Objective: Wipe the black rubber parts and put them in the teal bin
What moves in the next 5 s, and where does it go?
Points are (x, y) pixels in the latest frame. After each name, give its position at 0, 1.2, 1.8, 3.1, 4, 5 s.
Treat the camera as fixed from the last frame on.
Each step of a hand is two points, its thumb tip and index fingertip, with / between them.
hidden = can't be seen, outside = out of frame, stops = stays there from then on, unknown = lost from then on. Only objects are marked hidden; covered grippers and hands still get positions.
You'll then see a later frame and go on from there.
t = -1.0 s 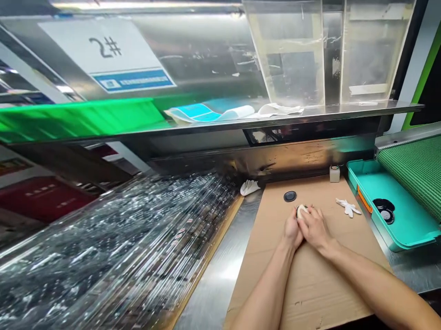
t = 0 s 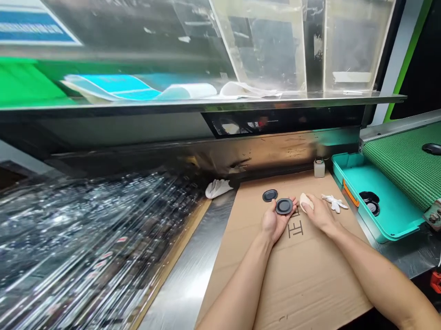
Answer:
black oval rubber part: (284, 206) hidden (279, 208) (289, 218) (293, 222) (287, 215)
cream half-round sponge: (305, 202) (289, 215) (309, 211) stops
small white cloth: (335, 203) (335, 203) hidden (300, 209) (297, 211) (294, 219)
left hand: (276, 199)/(288, 197) (286, 205)/(298, 202) (272, 205)/(284, 195) (280, 203)/(299, 213) (289, 203)/(299, 219) (279, 201)/(292, 216)
right hand: (304, 204)/(304, 196) (294, 209)/(295, 206) (318, 195)/(320, 196) (303, 208)/(304, 212) (297, 213)/(296, 215) (289, 218)/(288, 221)

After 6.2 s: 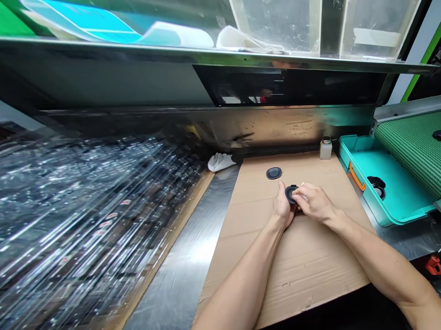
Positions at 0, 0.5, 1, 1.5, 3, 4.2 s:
black oval rubber part: (291, 193) (291, 195) (296, 196) (282, 190) (286, 186) (278, 191)
small white cloth: hidden (299, 188) (308, 189) (325, 181) (340, 197) (340, 197)
left hand: (281, 180)/(294, 192) (281, 181)/(299, 190) (286, 179)/(300, 194) (275, 183)/(290, 181) (286, 178)/(286, 173) (288, 186)/(280, 179)
right hand: (292, 198)/(289, 201) (302, 186)/(299, 186) (303, 186)/(302, 186) (323, 180)/(322, 179) (305, 193)/(305, 188) (305, 193)/(305, 188)

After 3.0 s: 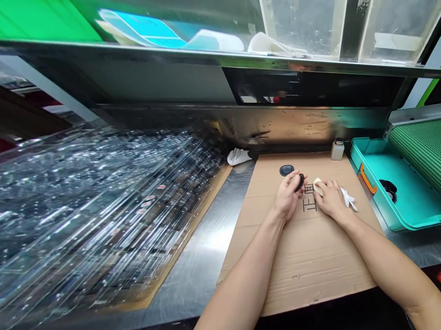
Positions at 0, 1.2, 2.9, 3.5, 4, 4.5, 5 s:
black oval rubber part: (299, 182) (291, 187) (268, 217) stops
black oval rubber part: hidden hidden (360, 163) (304, 184) (302, 186) (306, 184) (308, 181)
cream half-round sponge: (318, 185) (318, 184) hidden (311, 181) (309, 181) (325, 175) (310, 190)
left hand: (300, 175)/(299, 170) (300, 183)/(292, 176) (367, 160)/(361, 155) (300, 174)/(310, 175) (303, 178)/(309, 178) (299, 177)/(309, 175) (304, 177)/(312, 178)

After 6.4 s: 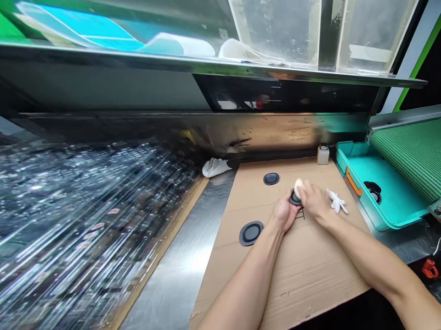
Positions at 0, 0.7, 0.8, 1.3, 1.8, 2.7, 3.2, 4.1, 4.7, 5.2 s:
black oval rubber part: (294, 198) (286, 194) (286, 193) (296, 194) (297, 199) (299, 197) (298, 197) (289, 193) stops
cream half-round sponge: (298, 187) (307, 206) (307, 206) hidden hidden hidden hidden (311, 194) (305, 189) (308, 193)
small white cloth: (338, 203) (334, 202) (326, 187) hidden hidden (303, 190) (303, 190) (322, 192) (335, 193) (335, 193)
left hand: (291, 189)/(300, 188) (274, 188)/(287, 182) (276, 188)/(289, 183) (293, 187)/(300, 189) (297, 187)/(301, 191) (294, 189)/(301, 189) (292, 190)/(301, 190) (282, 189)/(291, 184) (285, 189)/(292, 186) (289, 186)/(292, 181)
right hand: (300, 190)/(304, 190) (329, 196)/(330, 192) (325, 192)/(324, 191) (300, 199)/(298, 200) (302, 192)/(301, 194) (303, 194)/(302, 196) (301, 199)/(299, 199) (312, 204)/(308, 196) (306, 200)/(302, 196) (307, 198)/(306, 191)

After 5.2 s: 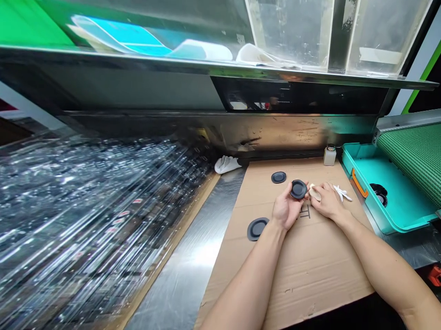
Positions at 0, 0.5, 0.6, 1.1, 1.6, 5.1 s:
black oval rubber part: (298, 190) (306, 192) (305, 193) (294, 196) (295, 194) (265, 180)
cream half-round sponge: (314, 192) (314, 189) (314, 189) (314, 185) (301, 191) hidden
left hand: (296, 184)/(299, 179) (309, 192)/(298, 177) (310, 192)/(297, 177) (283, 184)/(299, 182) (287, 186)/(302, 184) (420, 152)/(404, 143)
right hand: (313, 197)/(311, 190) (315, 197)/(312, 189) (314, 197)/(311, 189) (313, 190)/(311, 182) (300, 201)/(294, 193) unknown

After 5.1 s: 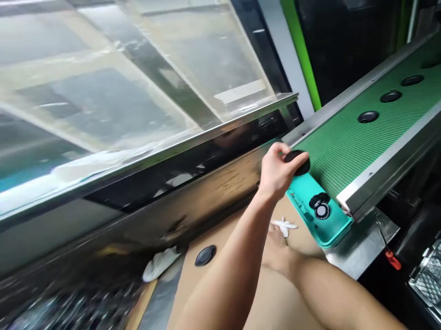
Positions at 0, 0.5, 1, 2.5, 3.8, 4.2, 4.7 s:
black oval rubber part: (298, 162) (232, 256) (239, 250) (244, 250) (241, 250) stops
cream half-round sponge: hidden (238, 248) (239, 236) (243, 237) (250, 248) (245, 259) (257, 229)
left hand: (304, 157)/(291, 154) (225, 245)/(238, 242) (233, 244)/(236, 239) (235, 244)/(240, 240) (234, 244)/(242, 241) (235, 246)/(240, 240) (226, 249)/(236, 240)

